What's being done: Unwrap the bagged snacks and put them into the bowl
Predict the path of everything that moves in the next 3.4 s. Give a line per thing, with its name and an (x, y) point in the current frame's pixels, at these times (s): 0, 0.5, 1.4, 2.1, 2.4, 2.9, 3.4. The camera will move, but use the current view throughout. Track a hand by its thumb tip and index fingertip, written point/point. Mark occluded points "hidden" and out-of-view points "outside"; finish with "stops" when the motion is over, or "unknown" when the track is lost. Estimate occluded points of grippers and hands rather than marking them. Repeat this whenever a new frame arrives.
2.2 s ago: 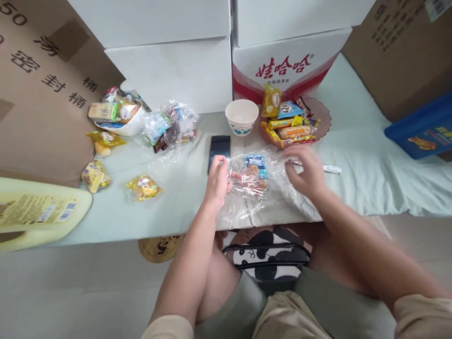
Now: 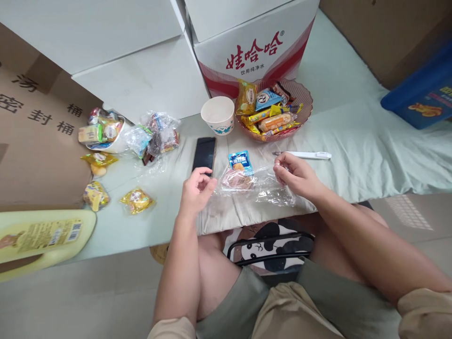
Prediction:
clear plastic bag: (253, 185) (255, 182) (257, 184) (251, 169) (251, 165) (256, 158) (266, 157)
left hand: (215, 179)/(212, 174) (217, 182)/(210, 170) (226, 179)/(222, 171) (219, 173)/(214, 168) (215, 170)/(212, 168) (219, 173)/(220, 170) (234, 180)/(239, 177)
right hand: (271, 167)/(277, 170) (274, 164)/(278, 160) (279, 162)/(275, 163) (287, 155)/(276, 146) (297, 154)/(261, 154) (301, 158)/(260, 157) (276, 161)/(267, 156)

